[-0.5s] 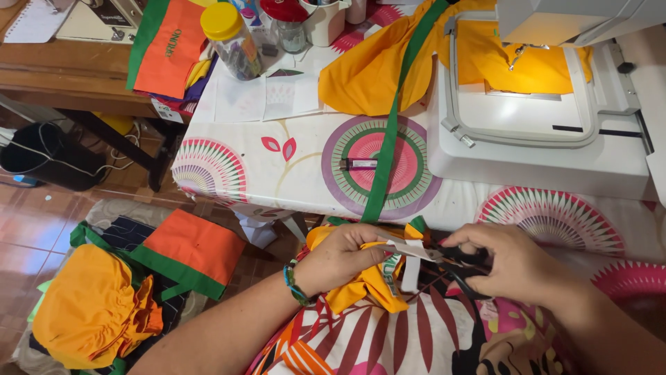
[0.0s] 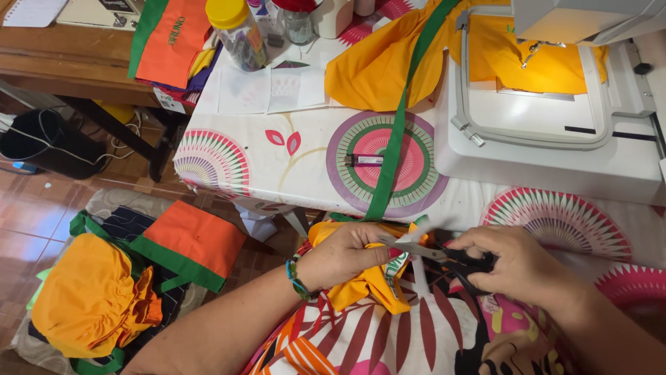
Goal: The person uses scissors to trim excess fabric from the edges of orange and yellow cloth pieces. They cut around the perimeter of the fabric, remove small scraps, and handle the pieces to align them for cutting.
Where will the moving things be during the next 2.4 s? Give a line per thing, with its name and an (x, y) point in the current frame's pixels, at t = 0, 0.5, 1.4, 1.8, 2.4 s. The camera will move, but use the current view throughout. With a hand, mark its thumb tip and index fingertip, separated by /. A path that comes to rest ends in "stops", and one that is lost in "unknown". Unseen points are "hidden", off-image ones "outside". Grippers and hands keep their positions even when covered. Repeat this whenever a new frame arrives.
black-handled scissors: (450, 258) (427, 230) (525, 211) stops
yellow-orange cloth with green lettering on white backing: (366, 279) (374, 272) (382, 246) (366, 263) (358, 264)
white strip of backing fabric: (419, 273) (413, 266) (418, 245) (404, 234) (385, 220)
left hand: (395, 254)/(407, 253) (393, 243)/(406, 244) (394, 225)/(401, 225) (360, 248)/(367, 248) (364, 273)/(362, 283)
right hand: (473, 276)/(452, 248) (447, 253)/(437, 231) (447, 263)/(426, 229) (430, 250)/(426, 240) (405, 221)/(404, 212)

